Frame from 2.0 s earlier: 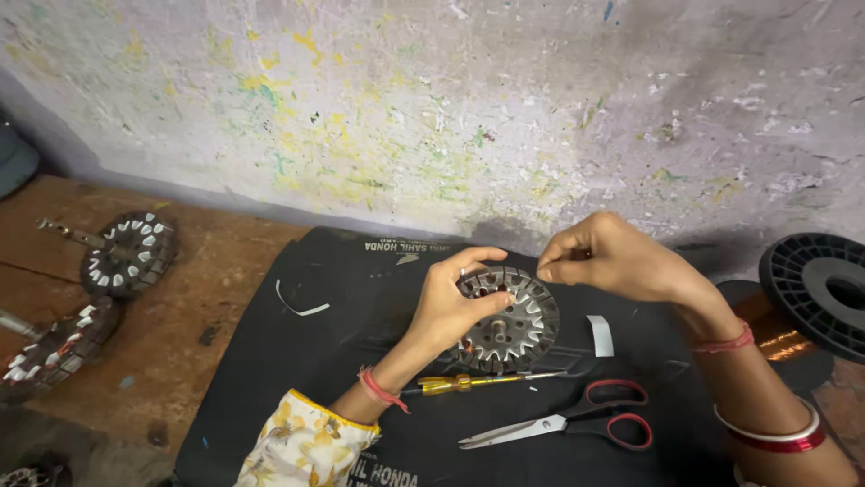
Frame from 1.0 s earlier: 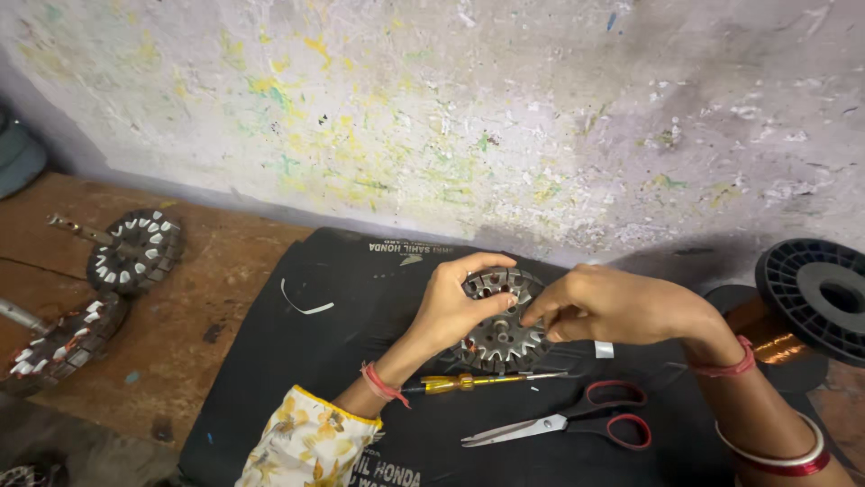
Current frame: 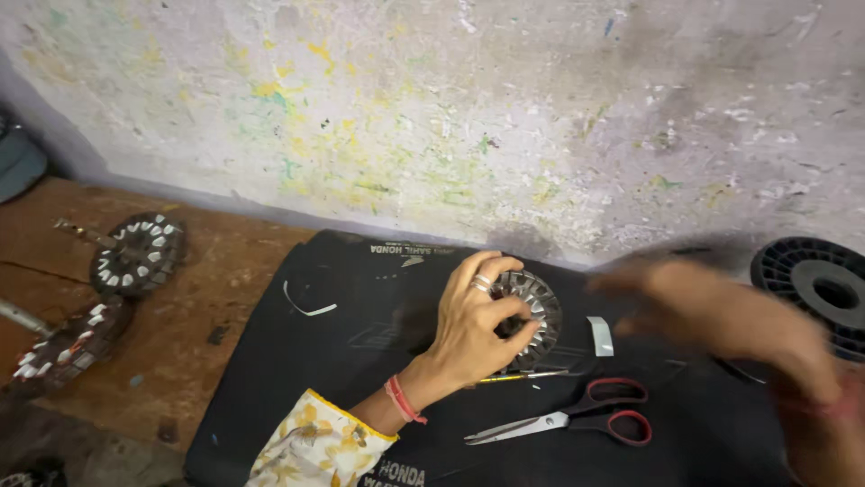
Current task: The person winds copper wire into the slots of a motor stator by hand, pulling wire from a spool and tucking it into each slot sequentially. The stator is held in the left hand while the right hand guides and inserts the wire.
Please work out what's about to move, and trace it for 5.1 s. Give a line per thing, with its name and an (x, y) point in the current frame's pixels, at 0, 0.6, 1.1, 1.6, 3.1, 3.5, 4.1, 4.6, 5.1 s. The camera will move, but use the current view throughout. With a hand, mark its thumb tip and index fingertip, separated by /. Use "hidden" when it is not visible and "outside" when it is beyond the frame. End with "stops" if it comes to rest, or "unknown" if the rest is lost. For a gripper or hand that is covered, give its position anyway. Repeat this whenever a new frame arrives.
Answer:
black spool of copper wire: (803, 311) (777, 310) (775, 284) (777, 308) (826, 331) stops
thin copper wire strand: hidden hidden hidden hidden (504, 270) (511, 265) (515, 271) (531, 274) (542, 280)
left hand: (535, 324)/(523, 314) (534, 324)/(522, 315) (530, 324)/(516, 324) (523, 334)/(510, 336) (504, 294)/(487, 298) (506, 289)/(486, 235) (510, 285)/(500, 238) (513, 297)/(502, 248) (517, 294)/(506, 247)
right hand: (607, 331)/(577, 281) (726, 244)/(803, 255) (739, 241)/(819, 219) (737, 251)/(808, 204) (509, 255)/(508, 253) (513, 261)/(514, 261) (520, 268)/(521, 268) (543, 270)/(538, 262) (552, 282)/(541, 276)

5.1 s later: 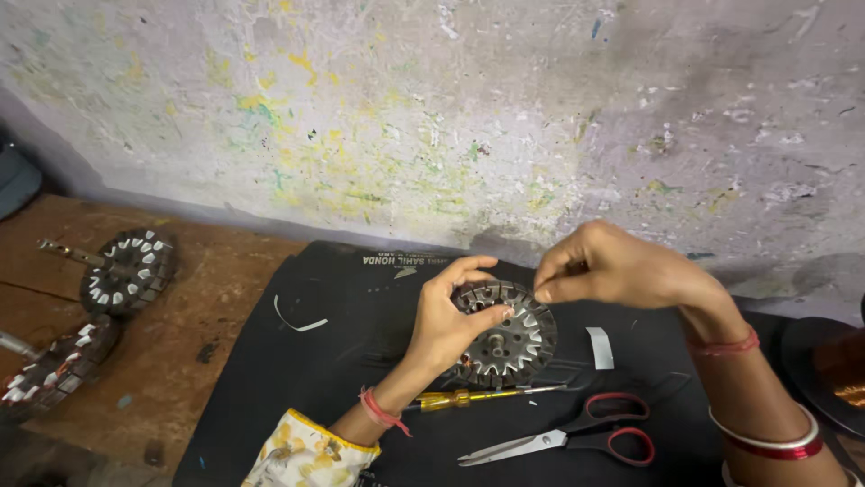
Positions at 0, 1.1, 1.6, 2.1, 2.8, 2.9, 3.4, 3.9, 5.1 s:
thin copper wire strand: (532, 299) (533, 350) (527, 333) (619, 336) (555, 281) (536, 273) (522, 272) (530, 275) (487, 279)
left hand: (509, 312)/(497, 264) (506, 312)/(511, 274) (501, 329)/(511, 329) (492, 333)/(503, 325) (513, 328)/(502, 325) (511, 329)/(501, 325) (487, 315)/(481, 313) (501, 301)/(478, 244) (500, 299)/(475, 240)
right hand: (542, 302)/(532, 295) (557, 356)/(527, 351) (554, 348)/(533, 335) (731, 344)/(725, 346) (594, 231)/(596, 229) (567, 223)/(568, 221) (551, 238)/(555, 237) (548, 258)/(551, 258) (498, 281)/(482, 276)

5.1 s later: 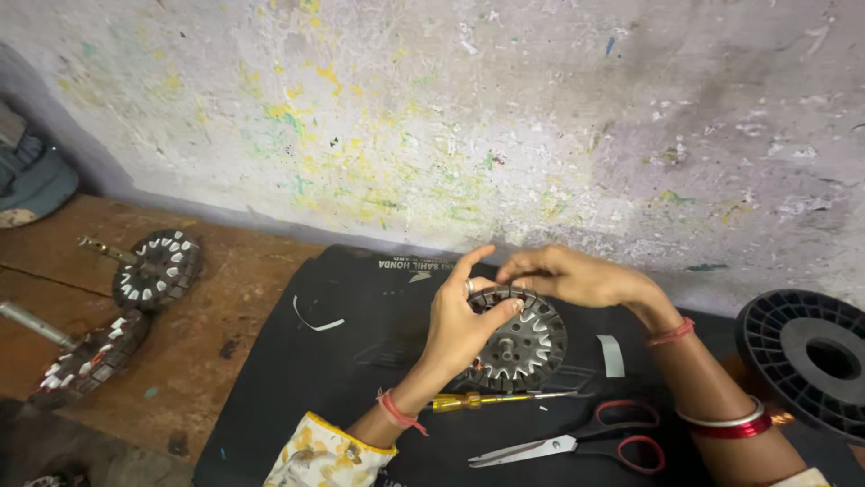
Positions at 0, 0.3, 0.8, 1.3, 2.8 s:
thin copper wire strand: (503, 285) (517, 289) (528, 292) (537, 300) (548, 373)
left hand: (517, 306)/(492, 247) (517, 312)/(498, 258) (519, 313)/(509, 261) (519, 316)/(510, 267) (518, 321)/(521, 285)
right hand: (515, 288)/(499, 282) (527, 289)/(522, 289) (540, 288)/(536, 284) (545, 301)/(539, 289) (565, 380)/(546, 374)

